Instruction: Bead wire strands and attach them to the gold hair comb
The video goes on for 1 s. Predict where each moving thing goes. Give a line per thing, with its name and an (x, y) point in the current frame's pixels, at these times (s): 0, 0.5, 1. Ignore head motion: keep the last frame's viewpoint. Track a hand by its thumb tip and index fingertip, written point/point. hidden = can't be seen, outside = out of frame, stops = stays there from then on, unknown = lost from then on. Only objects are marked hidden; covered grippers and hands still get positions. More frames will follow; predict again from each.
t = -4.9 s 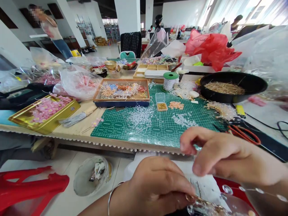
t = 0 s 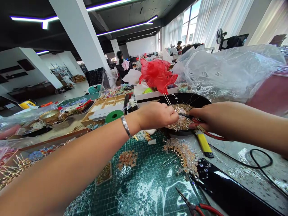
beaded gold hair comb: (179, 117) (153, 100) hidden
red-handled scissors: (200, 124) (212, 167) outside
left hand: (169, 116)/(171, 117) (145, 106)/(145, 109) unknown

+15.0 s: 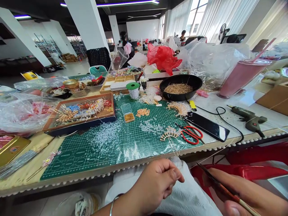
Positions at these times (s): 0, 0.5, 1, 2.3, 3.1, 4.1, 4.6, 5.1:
thin gold wire strand: (215, 164) (210, 160) hidden (156, 154) (153, 161) (170, 149) (175, 152) (180, 156)
left hand: (182, 170)/(180, 181) (189, 177)/(184, 187) (176, 166)/(178, 176) (153, 152)/(158, 153) (150, 169)/(157, 153) (143, 117)/(142, 118) (145, 112)/(144, 111) (160, 164)/(158, 165)

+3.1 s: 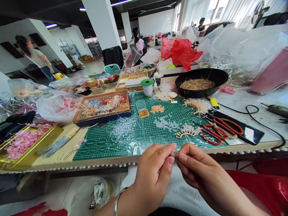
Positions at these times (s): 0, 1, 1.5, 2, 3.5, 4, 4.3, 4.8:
thin gold wire strand: (175, 154) (191, 145) (197, 148) (204, 152) hidden (185, 155) (168, 175) hidden
left hand: (172, 161)/(179, 146) (159, 113)/(158, 114) (161, 108)/(160, 107) (182, 158)/(179, 159) (168, 178)/(162, 169) (171, 192)/(162, 171) (170, 175)/(167, 178) (155, 126)/(158, 128)
right hand: (179, 152)/(183, 165) (182, 154)/(190, 170) unknown

